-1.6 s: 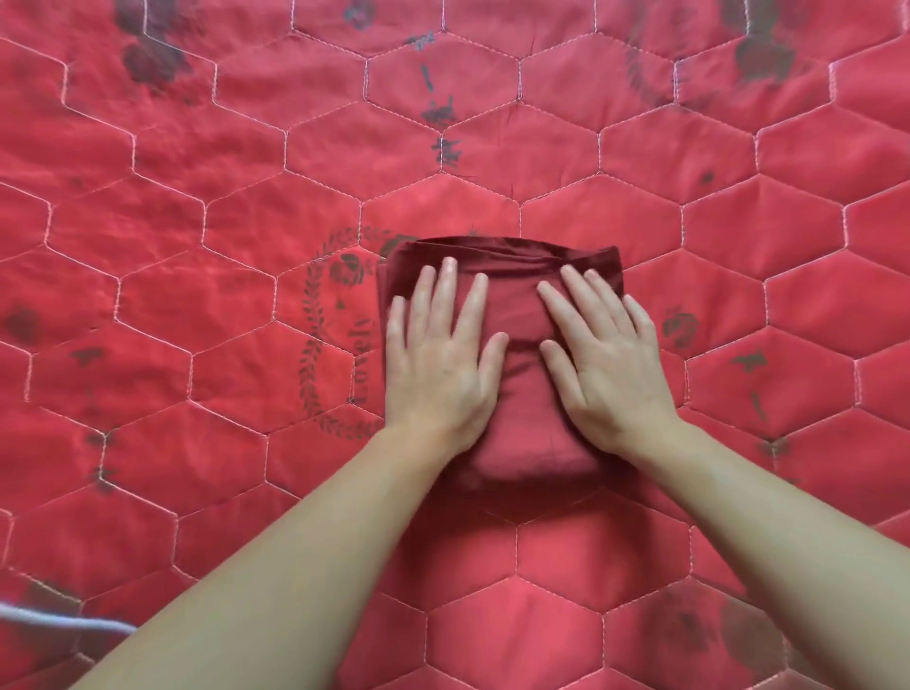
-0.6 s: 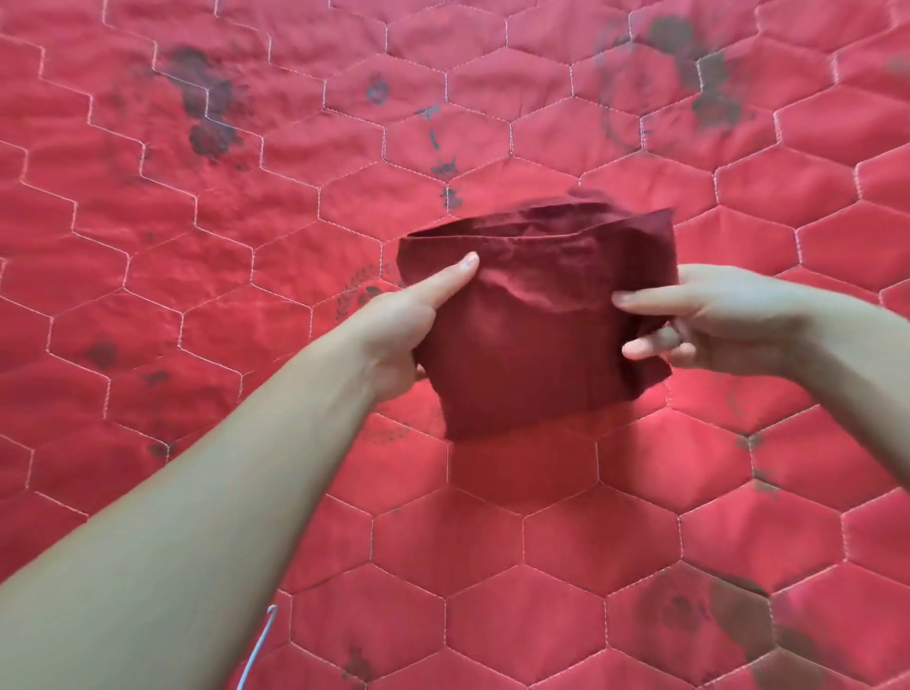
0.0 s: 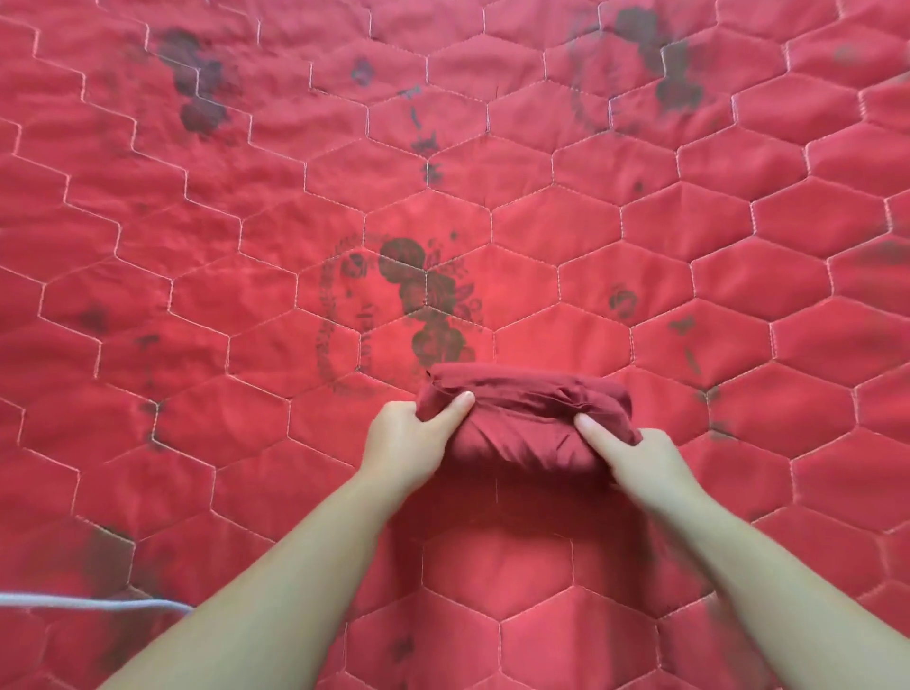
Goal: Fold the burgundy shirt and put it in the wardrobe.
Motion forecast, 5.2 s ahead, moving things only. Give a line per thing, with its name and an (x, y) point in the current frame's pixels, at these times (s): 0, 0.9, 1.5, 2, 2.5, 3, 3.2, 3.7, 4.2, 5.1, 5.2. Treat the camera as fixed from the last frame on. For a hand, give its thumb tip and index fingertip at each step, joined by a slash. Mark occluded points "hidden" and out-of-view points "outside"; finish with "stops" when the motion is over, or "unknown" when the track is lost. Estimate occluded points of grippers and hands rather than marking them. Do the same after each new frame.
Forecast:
burgundy shirt: (523, 420) (525, 364) hidden hidden hidden hidden hidden hidden hidden hidden hidden
left hand: (469, 396)/(441, 442) (478, 331)/(471, 361) unknown
right hand: (573, 421)/(588, 462) (611, 304)/(605, 339) unknown

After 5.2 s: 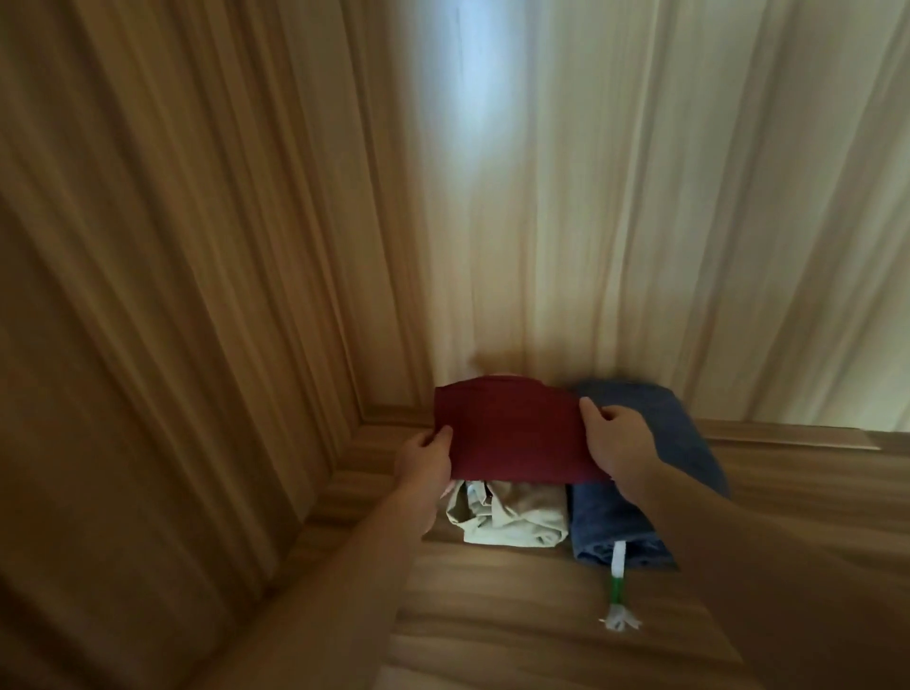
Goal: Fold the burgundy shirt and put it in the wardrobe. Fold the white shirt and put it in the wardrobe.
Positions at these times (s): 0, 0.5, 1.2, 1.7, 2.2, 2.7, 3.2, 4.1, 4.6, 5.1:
burgundy shirt: (516, 431) (529, 433) (557, 440) (557, 440) hidden hidden hidden hidden hidden hidden
left hand: (448, 428)/(452, 438) (459, 424)/(450, 421) (566, 423)/(565, 357) (681, 687)/(693, 560) unknown
right hand: (585, 395)/(579, 423) (596, 394)/(593, 425) (660, 379)/(688, 377) outside/(892, 669) unknown

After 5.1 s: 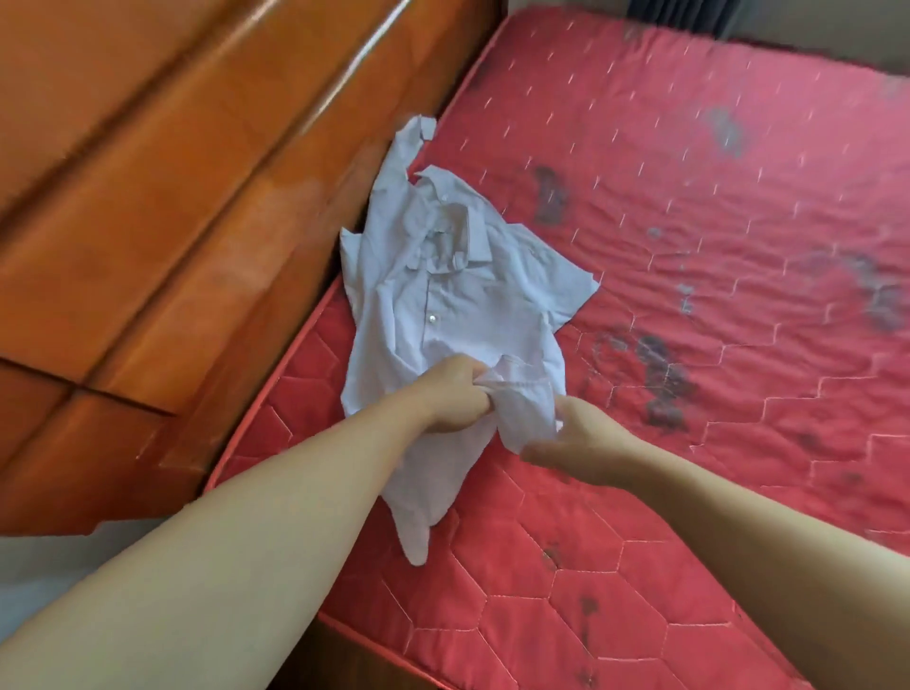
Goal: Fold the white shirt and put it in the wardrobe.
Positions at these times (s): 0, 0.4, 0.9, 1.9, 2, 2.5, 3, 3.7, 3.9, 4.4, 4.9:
white button-up shirt: (455, 327) (535, 219) outside hidden hidden hidden hidden hidden hidden hidden hidden
left hand: (493, 398)/(472, 401) outside unknown
right hand: (521, 447)/(520, 430) outside unknown

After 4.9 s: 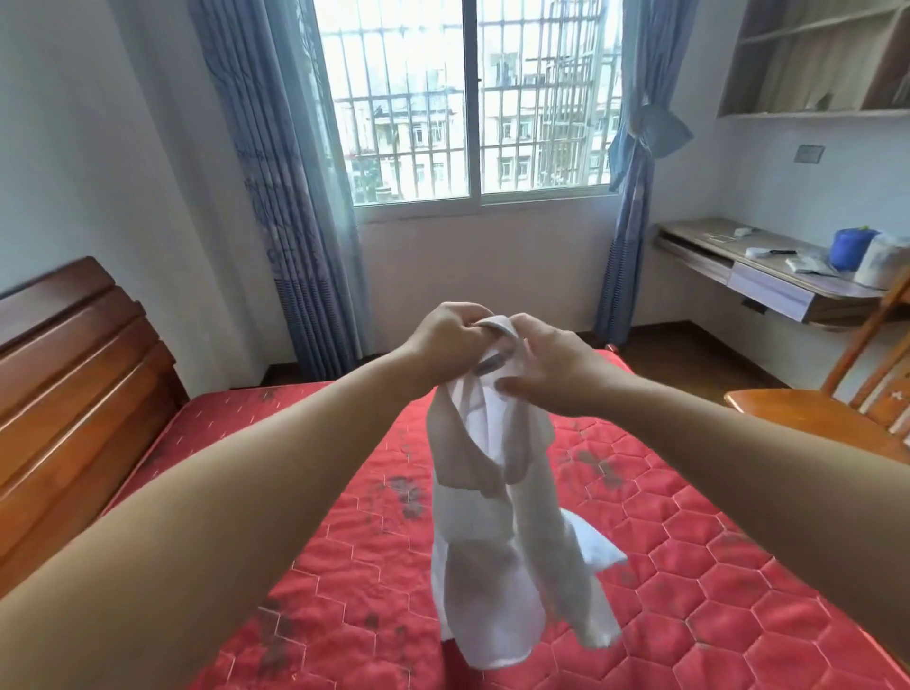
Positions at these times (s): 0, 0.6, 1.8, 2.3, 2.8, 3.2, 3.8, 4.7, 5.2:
white button-up shirt: (505, 491) (499, 510) (505, 523) (501, 508) (489, 512) (481, 508) (469, 482) (494, 480) (571, 460)
left hand: (495, 332)/(501, 345) (403, 416)/(407, 426) (426, 395)/(409, 396) (433, 362)/(429, 361) (419, 337)/(410, 359) (423, 324)/(403, 360) (484, 296)/(492, 318) (483, 427)/(486, 366) (440, 432)/(430, 439)
right hand: (497, 384)/(500, 348) (580, 362)/(587, 378) (583, 425)/(563, 395) (570, 366)/(573, 377) (546, 360)/(551, 371) (544, 341)/(527, 353) (482, 330)/(468, 336) (500, 288)/(499, 284) (601, 297)/(577, 283)

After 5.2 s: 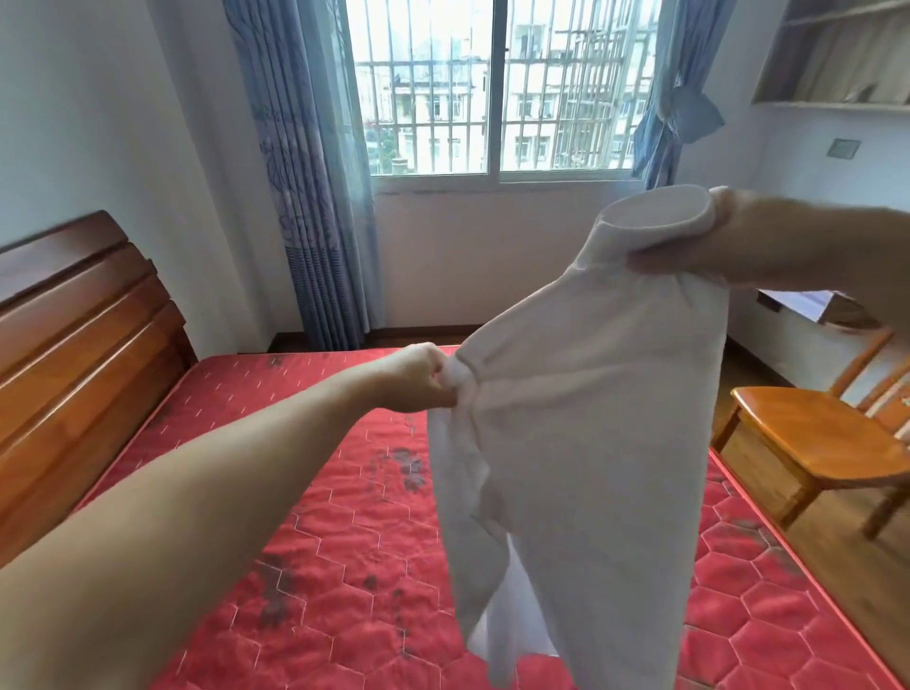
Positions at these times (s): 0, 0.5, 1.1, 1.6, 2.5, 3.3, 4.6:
white button-up shirt: (590, 434) (538, 441) (564, 398) (603, 401) (639, 409) (573, 490) (546, 469)
left hand: (456, 400)/(446, 407) (430, 369)/(430, 377) (489, 336)/(511, 321) (540, 318)/(600, 383) (605, 431)/(608, 436) (557, 343)/(572, 389) (524, 389)/(508, 352)
right hand: (640, 268)/(612, 255) (631, 317)/(628, 323) (626, 182)/(592, 161) (658, 156)/(643, 132) (676, 166)/(676, 151) (619, 397)/(620, 335) (607, 402)/(616, 401)

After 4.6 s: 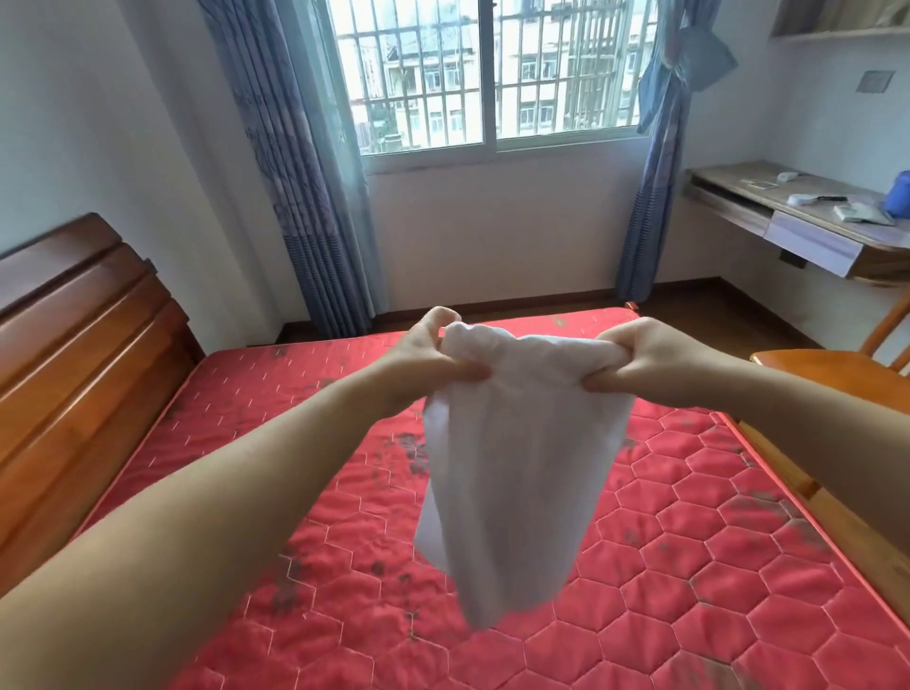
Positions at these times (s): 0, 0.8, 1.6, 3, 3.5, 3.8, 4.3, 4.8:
white button-up shirt: (519, 462) (471, 386) (499, 612) (509, 590) (511, 579) (511, 578) (505, 583) (510, 589)
left hand: (491, 377)/(474, 337) (423, 310)/(433, 319) outside (474, 557)/(477, 570) (511, 574)/(506, 556) (514, 586)/(505, 557) (503, 590)/(491, 565) (491, 584)/(472, 588)
right hand: (585, 386)/(595, 385) (514, 317)/(513, 321) outside (534, 556)/(532, 559) (533, 546)/(537, 547) (539, 549)/(552, 531) (511, 577)/(519, 563) (498, 551)/(520, 535)

